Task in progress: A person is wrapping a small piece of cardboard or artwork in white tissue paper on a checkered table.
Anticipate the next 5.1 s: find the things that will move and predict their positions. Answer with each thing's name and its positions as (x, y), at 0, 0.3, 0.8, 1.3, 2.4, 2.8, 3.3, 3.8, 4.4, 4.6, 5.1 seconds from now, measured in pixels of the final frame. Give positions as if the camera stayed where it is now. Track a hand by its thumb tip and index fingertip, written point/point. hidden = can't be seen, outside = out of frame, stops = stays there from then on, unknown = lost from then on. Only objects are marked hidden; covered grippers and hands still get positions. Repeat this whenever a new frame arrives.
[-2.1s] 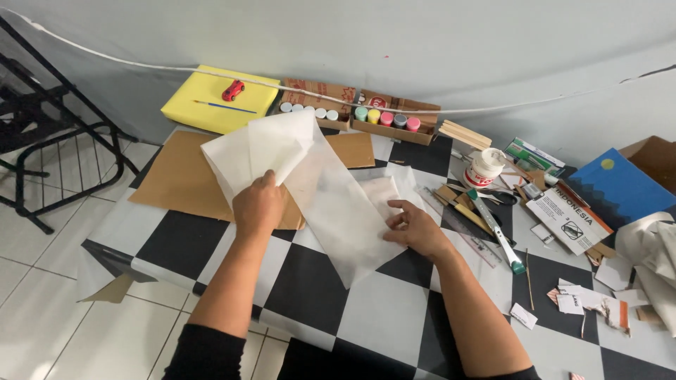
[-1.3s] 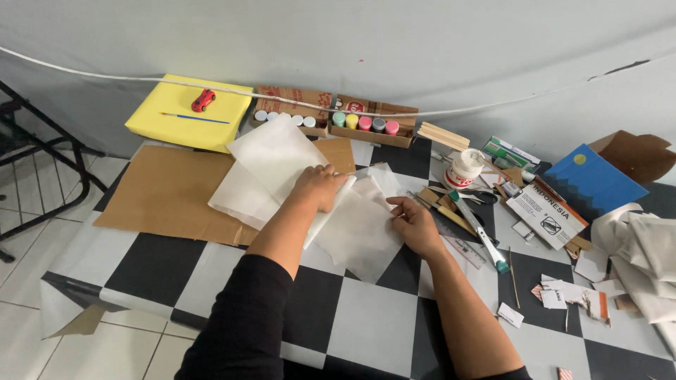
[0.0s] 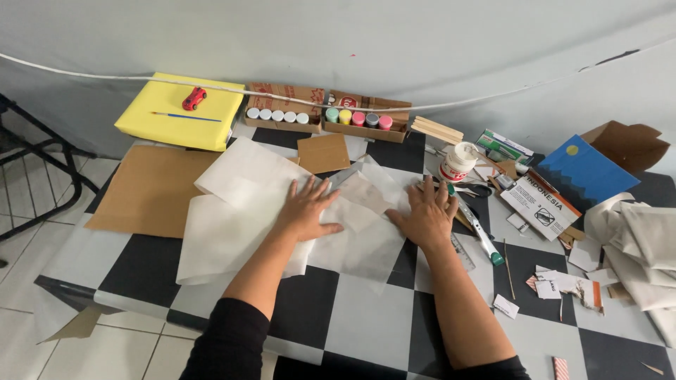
long white tissue paper sheet: (275, 220) (274, 222) (265, 246) stops
smaller white tissue paper sheet: (376, 190) (378, 190) (392, 178) (454, 149) (192, 189) (184, 227) stops
small white wrapped square: (364, 196) (364, 196) (364, 196) (364, 196) (364, 196) (364, 196) (364, 196) (364, 196) (385, 190) stops
small thin wooden stick: hidden hidden (404, 274) (404, 274) (404, 274) (404, 274) (408, 274) (429, 256) (453, 234) stops
left hand: (342, 229)/(339, 192) (348, 230)/(340, 192) (347, 229)/(335, 194) (370, 212)/(353, 190) (242, 190)/(200, 175) (336, 246)/(338, 210) (346, 250)/(338, 215) (347, 257)/(342, 222) (352, 263)/(346, 226) stops
right hand: (387, 210)/(409, 189) (384, 215)/(407, 198) (433, 188)/(433, 182) (477, 191)/(486, 183) (385, 224)/(381, 203) (399, 212)/(401, 191) (404, 284)/(406, 217) (441, 239)/(441, 213) (369, 210)/(376, 182) (372, 204)/(377, 186) (377, 209)/(395, 162)

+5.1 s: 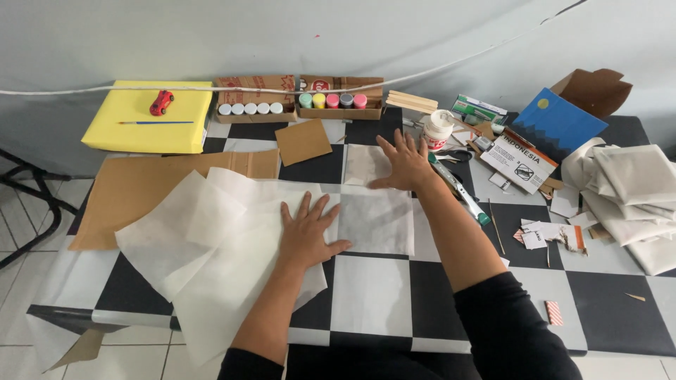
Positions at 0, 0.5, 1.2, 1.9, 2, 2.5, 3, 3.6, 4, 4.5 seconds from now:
small white wrapped square: (371, 166) (385, 148) (376, 221) stops
left hand: (350, 243)/(338, 208) (352, 244)/(337, 208) (352, 239)/(340, 208) (354, 248)/(339, 210) (353, 247)/(338, 209) (368, 236)/(358, 200) (371, 246)/(365, 211) (370, 240)/(365, 207) (334, 214)/(335, 195) (339, 223)/(341, 208)
right hand: (366, 187)/(378, 138) (409, 145)/(410, 129) (416, 188)/(414, 177) (382, 248)/(376, 209) (382, 242)/(377, 205) (400, 216)/(395, 202) (420, 202)/(411, 194) (390, 226)/(388, 203) (381, 245)/(377, 216) (376, 250)/(372, 215)

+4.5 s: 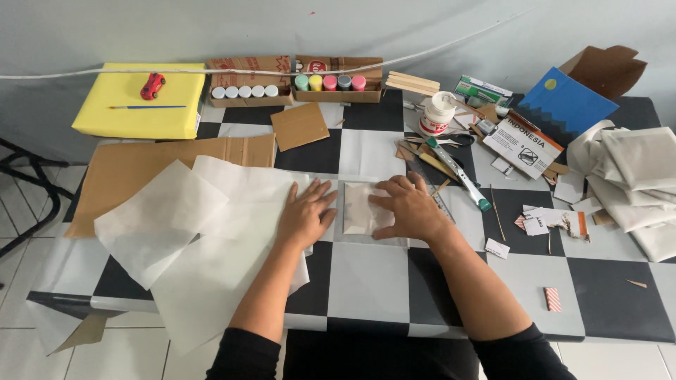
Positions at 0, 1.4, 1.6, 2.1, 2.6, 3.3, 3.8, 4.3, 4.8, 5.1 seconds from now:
right hand: (373, 236)/(369, 201) (375, 239)/(370, 204) (374, 239)/(371, 204) (403, 192)/(401, 176) (378, 237)/(369, 203) (377, 238)/(369, 204) (403, 192)/(399, 175) (385, 229)/(380, 203) (381, 238)/(375, 203) (381, 239)/(375, 201)

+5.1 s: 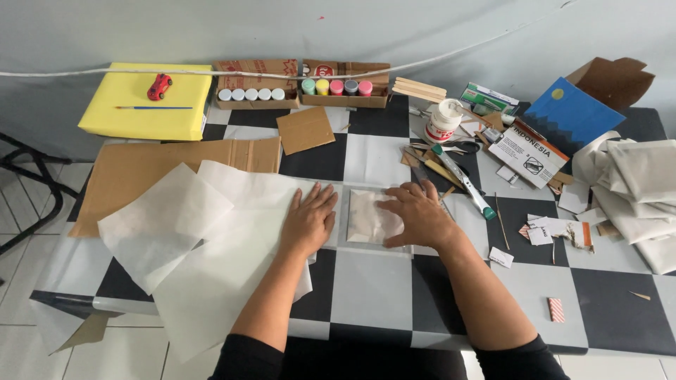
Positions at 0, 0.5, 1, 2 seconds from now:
small white wrapped square: (376, 217) (376, 164) (377, 135) (377, 135)
left hand: (333, 213)/(337, 196) (332, 213)/(339, 198) (333, 214)/(340, 198) (317, 202)/(280, 170)
right hand: (386, 246)/(380, 207) (386, 191)/(383, 163) (396, 206)/(403, 196) (325, 172)/(326, 162)

